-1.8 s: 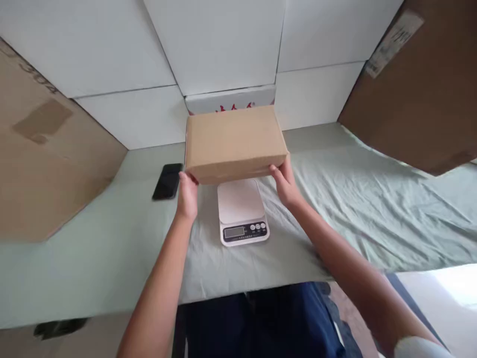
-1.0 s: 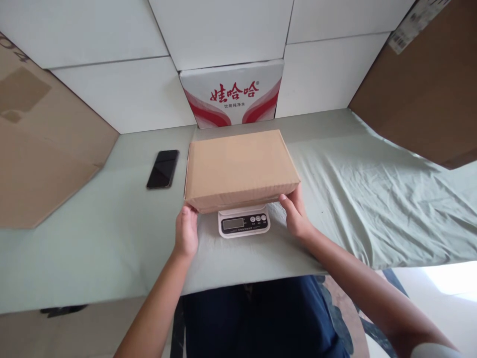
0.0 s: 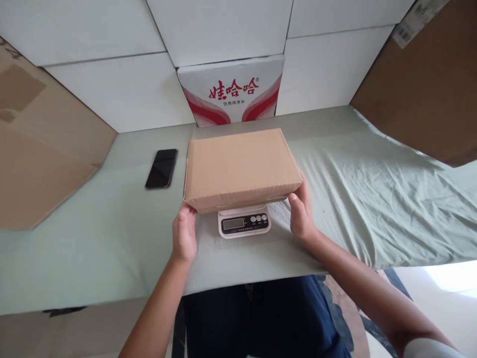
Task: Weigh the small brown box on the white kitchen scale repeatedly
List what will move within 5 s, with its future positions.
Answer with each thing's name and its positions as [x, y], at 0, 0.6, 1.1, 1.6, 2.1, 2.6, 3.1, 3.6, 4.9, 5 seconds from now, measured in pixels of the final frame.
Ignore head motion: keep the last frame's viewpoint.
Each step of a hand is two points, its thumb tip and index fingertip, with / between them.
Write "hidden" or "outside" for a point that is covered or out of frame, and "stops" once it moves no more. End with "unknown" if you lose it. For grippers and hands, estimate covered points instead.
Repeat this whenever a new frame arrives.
small brown cardboard box: [241, 170] [230, 133] [233, 137] [232, 135] [238, 164] [240, 169] [239, 169] [240, 169] [237, 138] [237, 138]
left hand: [178, 212]/[199, 196] [179, 146]/[202, 142] [176, 150]/[196, 142] [181, 150]/[203, 144] [168, 209]/[200, 190] [173, 215]/[202, 195] [176, 216]/[200, 195] [174, 217]/[201, 196] [187, 153]/[205, 147] [189, 153]/[209, 149]
right hand: [289, 195]/[287, 165] [267, 134]/[263, 123] [275, 136]/[270, 129] [271, 137]/[262, 126] [292, 188]/[285, 160] [295, 190]/[286, 164] [296, 188]/[286, 164] [298, 190]/[287, 164] [273, 141]/[268, 129] [271, 143]/[266, 131]

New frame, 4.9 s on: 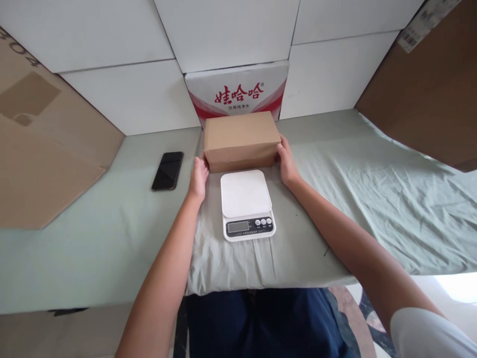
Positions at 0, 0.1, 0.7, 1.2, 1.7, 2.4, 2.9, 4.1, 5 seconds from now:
small brown cardboard box: [241, 141] [242, 142] [247, 166] [244, 172] [245, 171] [245, 132] [243, 143] [248, 172] [248, 174]
left hand: [193, 155]/[210, 150] [195, 156]/[214, 151] [182, 218]/[205, 197] [179, 221]/[203, 197] [179, 221]/[203, 195] [186, 154]/[213, 142] [188, 157]/[208, 149] [180, 228]/[209, 196] [180, 223]/[208, 194]
right hand: [277, 145]/[273, 133] [276, 146]/[271, 134] [302, 186]/[296, 159] [295, 192]/[291, 166] [294, 195]/[293, 165] [287, 143]/[284, 119] [283, 146]/[279, 134] [306, 200]/[299, 168] [305, 196]/[297, 165]

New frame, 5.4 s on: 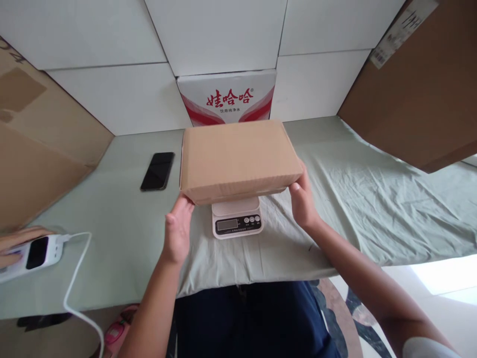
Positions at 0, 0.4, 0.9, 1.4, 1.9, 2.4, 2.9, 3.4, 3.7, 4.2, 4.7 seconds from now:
small brown cardboard box: [238, 162] [229, 131] [231, 143] [231, 144] [229, 129] [235, 160] [232, 172] stops
left hand: [162, 212]/[197, 183] [169, 149]/[200, 141] [180, 156]/[202, 148] [176, 156]/[195, 149] [175, 161]/[198, 147] [167, 208]/[199, 187] [170, 223]/[200, 200] [168, 220]/[198, 196] stops
right hand: [293, 183]/[287, 153] [269, 137]/[267, 118] [265, 144]/[265, 134] [269, 146]/[266, 134] [276, 144]/[271, 122] [289, 183]/[286, 154] [286, 188]/[280, 165] [291, 188]/[281, 169] [294, 188]/[285, 166] [292, 190]/[282, 166] [290, 190]/[282, 163]

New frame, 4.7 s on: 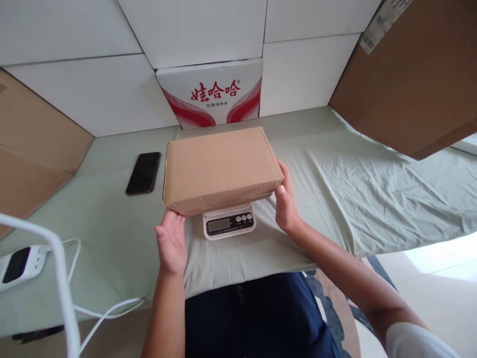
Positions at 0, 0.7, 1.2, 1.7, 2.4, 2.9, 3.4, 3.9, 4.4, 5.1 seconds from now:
small brown cardboard box: [221, 170] [214, 135] [217, 138] [217, 138] [212, 128] [222, 158] [221, 169] [221, 171] [221, 171] [214, 146]
left hand: [150, 227]/[185, 197] [166, 152]/[185, 144] [150, 155]/[169, 144] [166, 154]/[184, 148] [158, 163]/[181, 148] [159, 200]/[187, 184] [161, 219]/[186, 197] [147, 220]/[172, 190] [147, 219]/[169, 189] [135, 196]/[170, 171]
right hand: [278, 187]/[271, 158] [256, 131]/[249, 126] [272, 130]/[265, 125] [257, 139]/[249, 129] [267, 141]/[256, 120] [280, 181]/[273, 157] [281, 181]/[271, 163] [293, 171]/[280, 157] [292, 169]/[276, 157] [286, 159]/[270, 136]

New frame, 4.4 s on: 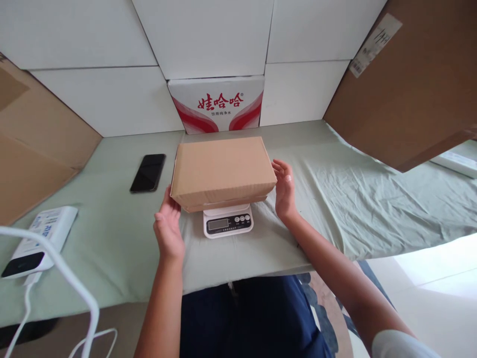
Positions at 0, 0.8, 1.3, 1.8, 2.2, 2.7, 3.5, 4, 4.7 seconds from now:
small brown cardboard box: [223, 174] [219, 150] [220, 144] [221, 148] [218, 143] [213, 164] [220, 176] [221, 176] [219, 147]
left hand: [154, 213]/[174, 188] [147, 191]/[177, 171] [174, 160]/[192, 155] [157, 159]/[177, 152] [172, 159]/[190, 154] [155, 208]/[179, 183] [161, 220]/[183, 195] [162, 220]/[181, 194] [155, 188]/[180, 166]
right hand: [287, 174]/[274, 163] [282, 164]/[269, 145] [252, 151]/[251, 136] [259, 152]/[258, 139] [253, 155]/[250, 137] [261, 185]/[261, 158] [267, 188]/[264, 171] [270, 187]/[266, 172] [274, 162]/[267, 144]

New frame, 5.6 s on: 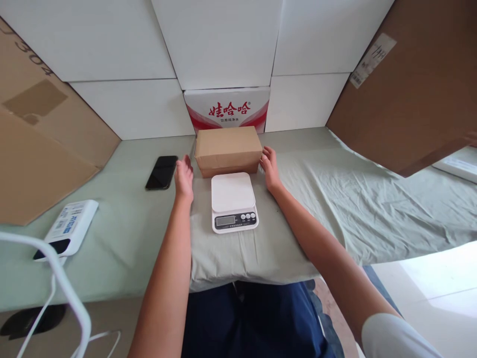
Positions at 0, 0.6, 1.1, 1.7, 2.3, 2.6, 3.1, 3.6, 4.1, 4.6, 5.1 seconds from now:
small brown cardboard box: [228, 150] [230, 147] [230, 172] [232, 175] [233, 175] [231, 144] [232, 150] [231, 152] [230, 145] [232, 173] [232, 175]
left hand: [177, 161]/[190, 154] [191, 161]/[203, 157] [180, 213]/[194, 188] [174, 212]/[192, 187] [181, 215]/[196, 192] [176, 179]/[196, 163] [194, 163]/[207, 159] [194, 166]/[205, 158] [184, 187]/[193, 165] [181, 221]/[193, 194] [183, 220]/[189, 193]
right hand: [264, 155]/[263, 147] [258, 159]/[260, 144] [268, 195]/[272, 172] [277, 192]/[278, 171] [274, 193]/[273, 170] [273, 169]/[274, 145] [257, 157]/[261, 144] [257, 161]/[261, 147] [262, 176]/[273, 148] [266, 199]/[274, 174] [269, 194]/[275, 171]

